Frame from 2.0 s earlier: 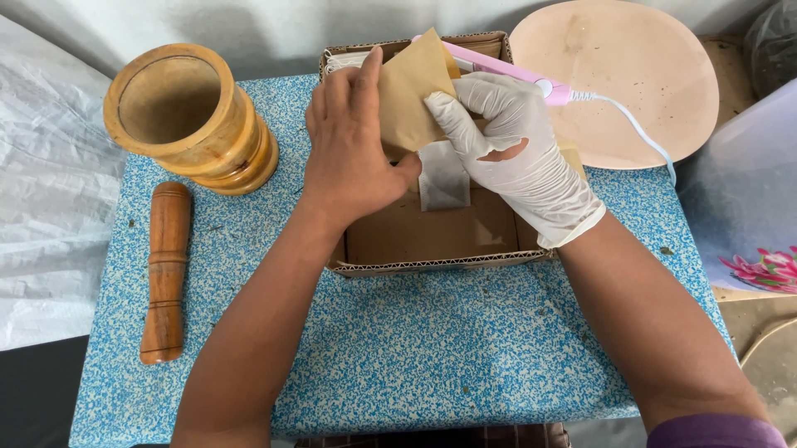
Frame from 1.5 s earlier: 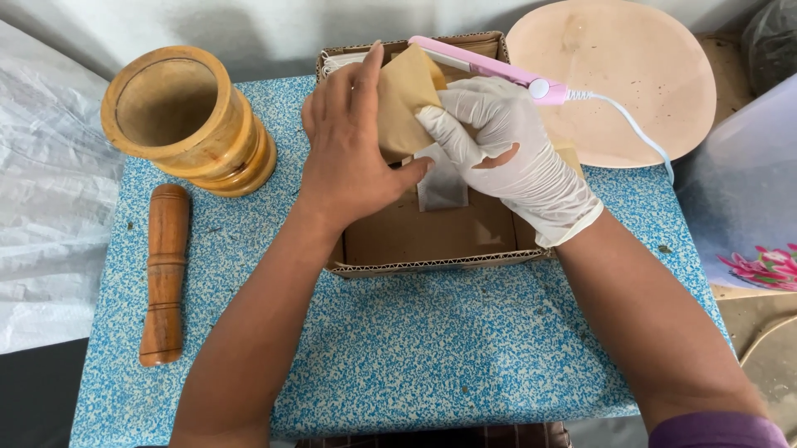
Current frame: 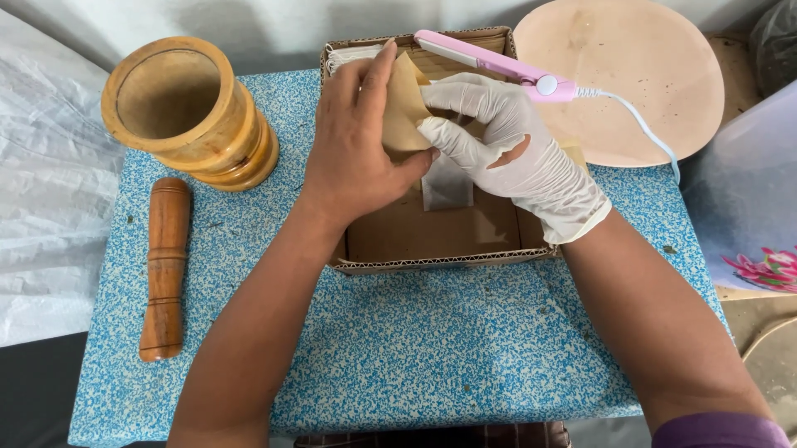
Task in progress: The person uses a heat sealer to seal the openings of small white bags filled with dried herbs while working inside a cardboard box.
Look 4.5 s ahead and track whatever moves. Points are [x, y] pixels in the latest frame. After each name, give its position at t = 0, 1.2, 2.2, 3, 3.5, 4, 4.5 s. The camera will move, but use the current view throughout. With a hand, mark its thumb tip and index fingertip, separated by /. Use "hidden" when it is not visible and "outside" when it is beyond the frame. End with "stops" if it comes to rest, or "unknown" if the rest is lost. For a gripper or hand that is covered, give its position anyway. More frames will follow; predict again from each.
brown paper pouch: [403, 106] [398, 104] [403, 114] [404, 116] [414, 121] [411, 123] [408, 118]
small white herb bag: [447, 182] [447, 182] [447, 182] [439, 90] [475, 61] [456, 72] [459, 71]
left hand: [430, 150]/[390, 46] [437, 146]/[377, 58] [435, 169]/[392, 74] [437, 169]/[390, 76] [440, 174]/[398, 76] [440, 168]/[397, 79] [438, 165]/[396, 76]
right hand: [425, 123]/[412, 102] [460, 106]/[431, 91] [457, 140]/[468, 140] [489, 99]/[441, 80] [496, 72]/[516, 22] [479, 64]/[492, 23] [489, 60]/[498, 32]

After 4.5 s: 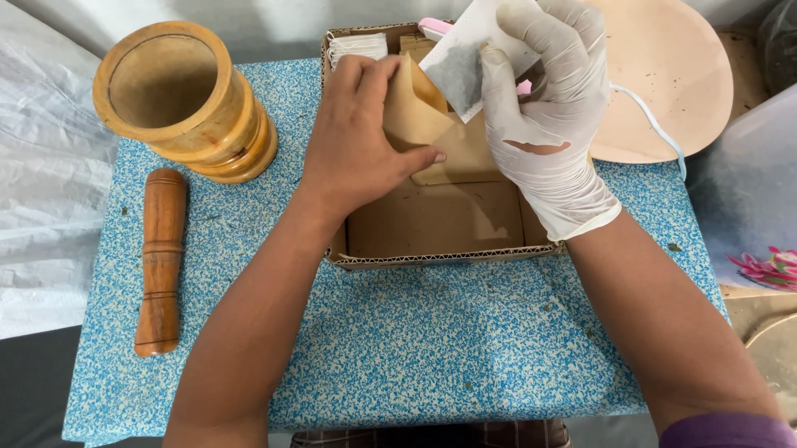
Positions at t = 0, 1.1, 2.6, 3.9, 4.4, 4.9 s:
brown paper pouch: [412, 108] [421, 116] [412, 103] [426, 83] stops
small white herb bag: [471, 59] [467, 66] [431, 88] hidden hidden hidden
left hand: [442, 158]/[400, 64] [447, 175]/[408, 66] [440, 156]/[397, 53] [417, 143]/[389, 38] [432, 147]/[398, 38] [424, 145]/[396, 40]
right hand: [500, 48]/[511, 17] [491, 59]/[490, 21] [442, 117]/[435, 32] [467, 79]/[479, 19] [466, 78]/[475, 22] [453, 96]/[456, 21]

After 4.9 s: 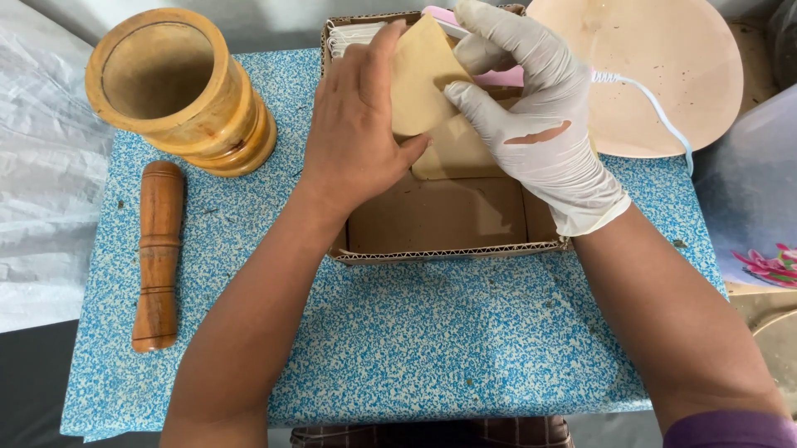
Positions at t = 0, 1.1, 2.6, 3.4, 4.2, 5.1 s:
brown paper pouch: [423, 77] [430, 91] [436, 83] [418, 93] stops
left hand: [426, 139]/[397, 29] [431, 150]/[410, 42] [432, 159]/[395, 28] [438, 144]/[388, 26] [442, 149]/[394, 39] [447, 140]/[389, 32]
right hand: [456, 88]/[460, 9] [442, 98]/[444, 13] [469, 69]/[469, 6] [446, 114]/[439, 15] [466, 98]/[452, 8] [440, 116]/[442, 20]

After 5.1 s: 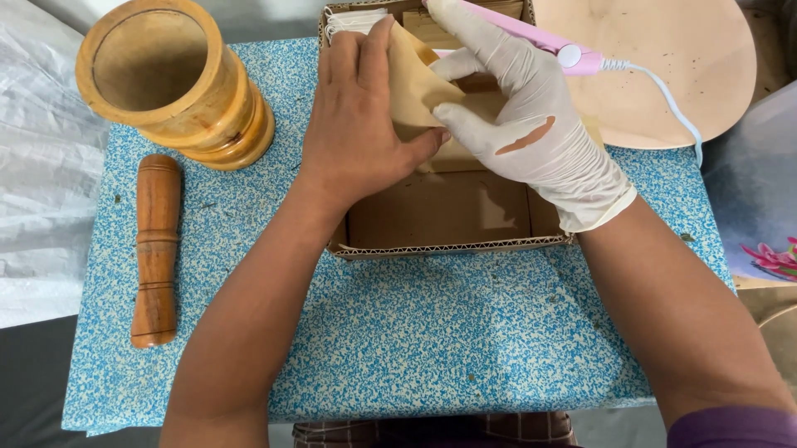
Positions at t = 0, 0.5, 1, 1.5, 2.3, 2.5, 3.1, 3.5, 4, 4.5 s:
pink heat sealer: [529, 39] [529, 39] [529, 39] [491, 42] [455, 59] [448, 62] [437, 59] stops
left hand: [448, 132]/[387, 20] [454, 139]/[385, 8] [448, 133]/[385, 23] [445, 141]/[378, 15] [445, 134]/[374, 20] [447, 138]/[378, 16] [447, 133]/[376, 16] [446, 125]/[372, 14] [445, 130]/[373, 11] [448, 114]/[378, 8]
right hand: [441, 108]/[443, 6] [464, 65]/[466, 21] [443, 79]/outside [495, 82]/[501, 5] [452, 77]/[481, 78] [443, 79]/[476, 93] [439, 78]/[464, 71] [436, 82]/[469, 84] [441, 74]/[458, 72] [446, 72]/[459, 71]

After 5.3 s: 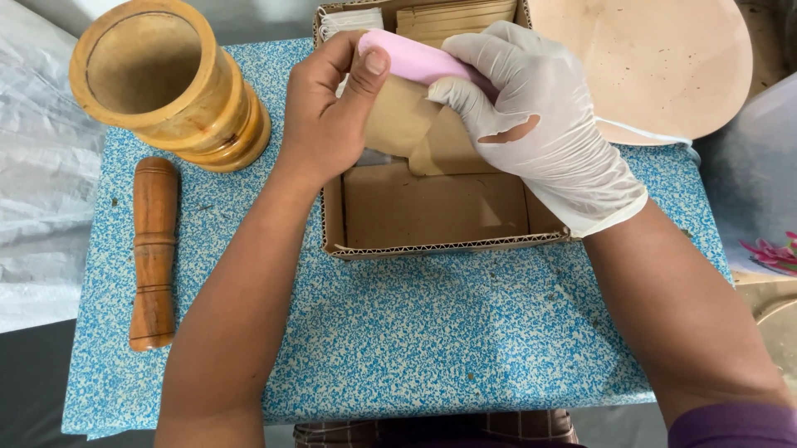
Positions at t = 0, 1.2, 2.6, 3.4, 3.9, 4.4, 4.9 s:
left hand: [380, 51]/[396, 58] [396, 79]/[366, 14] [386, 62]/[390, 66] [387, 63]/[391, 54] stops
right hand: [428, 83]/[445, 57] [433, 81]/[448, 43] [426, 83]/[461, 73] [428, 77]/[472, 80] [425, 83]/[446, 45] [426, 82]/[450, 63] [425, 82]/[452, 70]

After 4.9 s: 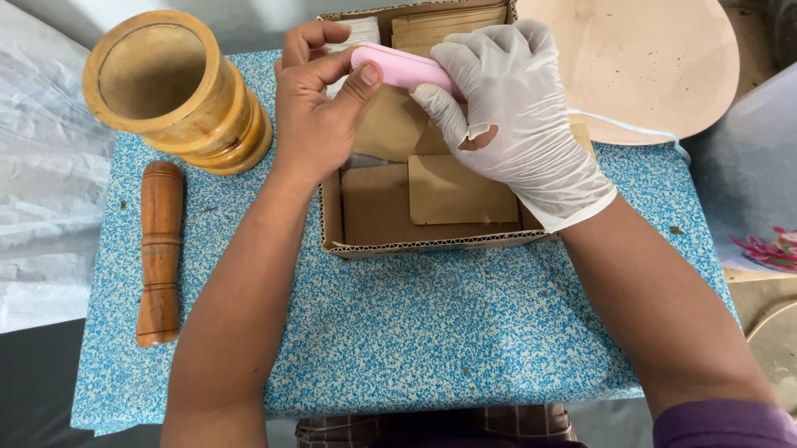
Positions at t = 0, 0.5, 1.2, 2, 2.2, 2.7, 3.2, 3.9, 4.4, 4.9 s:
right hand: [417, 86]/[443, 74] [413, 87]/[445, 75] [423, 80]/[449, 76] [420, 82]/[446, 75] [419, 81]/[445, 73] [423, 81]/[446, 74] [421, 87]/[437, 24] [423, 87]/[437, 22] [421, 89]/[437, 27] [420, 89]/[435, 34]

